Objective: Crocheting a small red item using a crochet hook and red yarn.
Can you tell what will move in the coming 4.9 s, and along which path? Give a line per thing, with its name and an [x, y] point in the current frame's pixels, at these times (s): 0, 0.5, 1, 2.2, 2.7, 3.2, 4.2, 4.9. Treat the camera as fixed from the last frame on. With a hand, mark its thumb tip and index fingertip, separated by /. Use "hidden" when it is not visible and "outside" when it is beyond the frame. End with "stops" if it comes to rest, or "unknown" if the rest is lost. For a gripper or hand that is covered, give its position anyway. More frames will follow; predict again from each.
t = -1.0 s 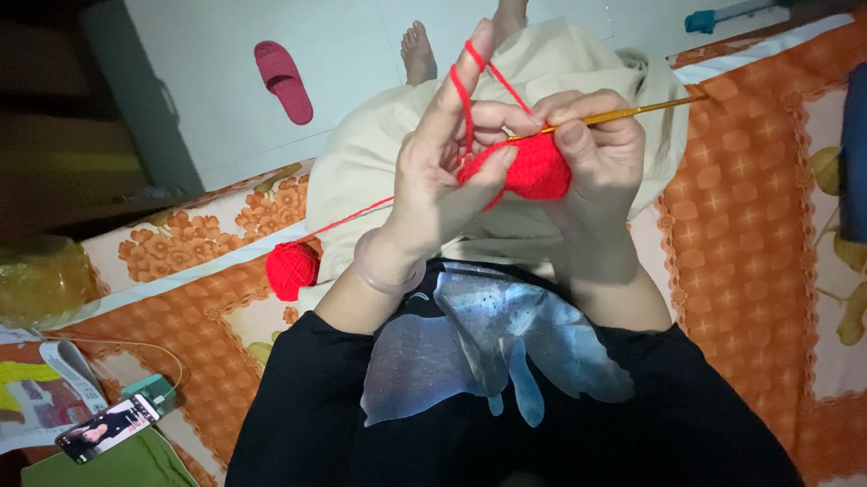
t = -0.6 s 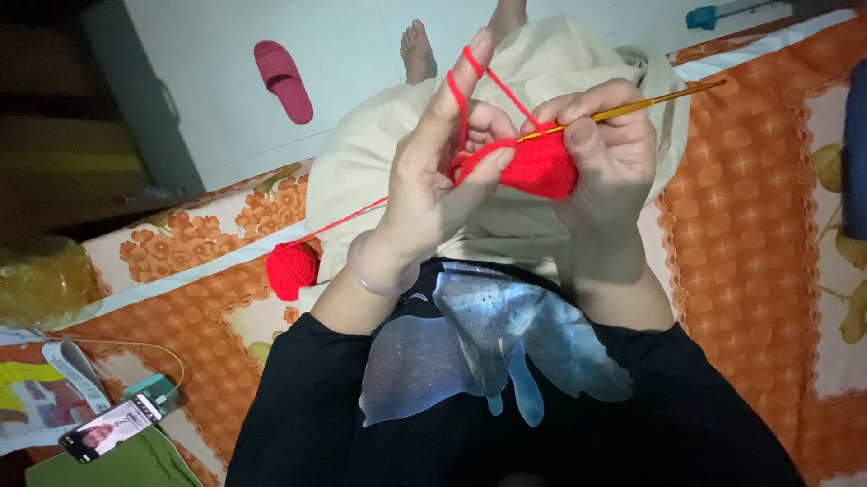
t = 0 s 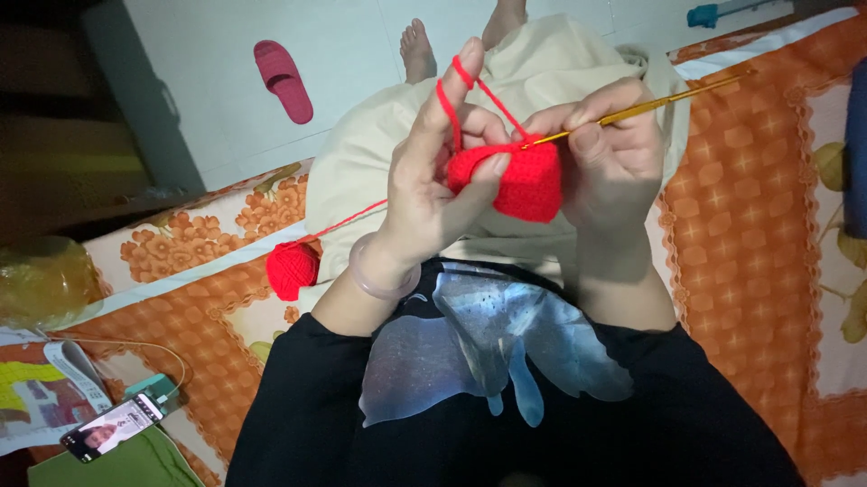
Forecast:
gold crochet hook: [630, 111] [638, 163] [621, 175] [610, 194] [596, 141] [602, 133] [605, 99] [627, 147]
small red crochet piece: [515, 177] [517, 168] [513, 164] [499, 166] [503, 157] [517, 171] [544, 137] [514, 167]
left hand: [505, 154]/[468, 59] [502, 140]/[487, 87] [526, 149]/[460, 67] [496, 133]/[435, 26] [499, 122]/[444, 38] [517, 146]/[474, 44] [531, 116]/[518, 101] [523, 140]/[465, 49]
right hand: [584, 125]/[575, 119] [571, 142]/[562, 145] [569, 139]/[568, 143] [566, 161]/[545, 162] [577, 144]/[565, 134] [556, 133]/[544, 125] [586, 87]/[577, 76] [575, 136]/[569, 123]

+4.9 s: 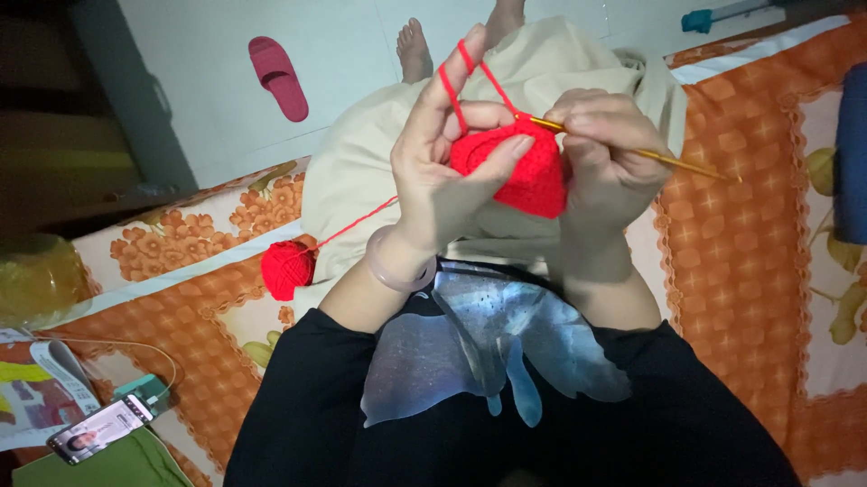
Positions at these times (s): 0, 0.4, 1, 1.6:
gold crochet hook: [630, 149] [661, 162] [672, 175] [608, 111]
small red crochet piece: [516, 168] [504, 184] [491, 204] [503, 158]
left hand: [525, 141]/[468, 48] [521, 155]/[494, 57] [517, 179]/[531, 84] [518, 136]/[512, 57]
right hand: [579, 137]/[573, 124] [588, 140]/[575, 144] [612, 160]/[577, 168] [581, 118]/[570, 116]

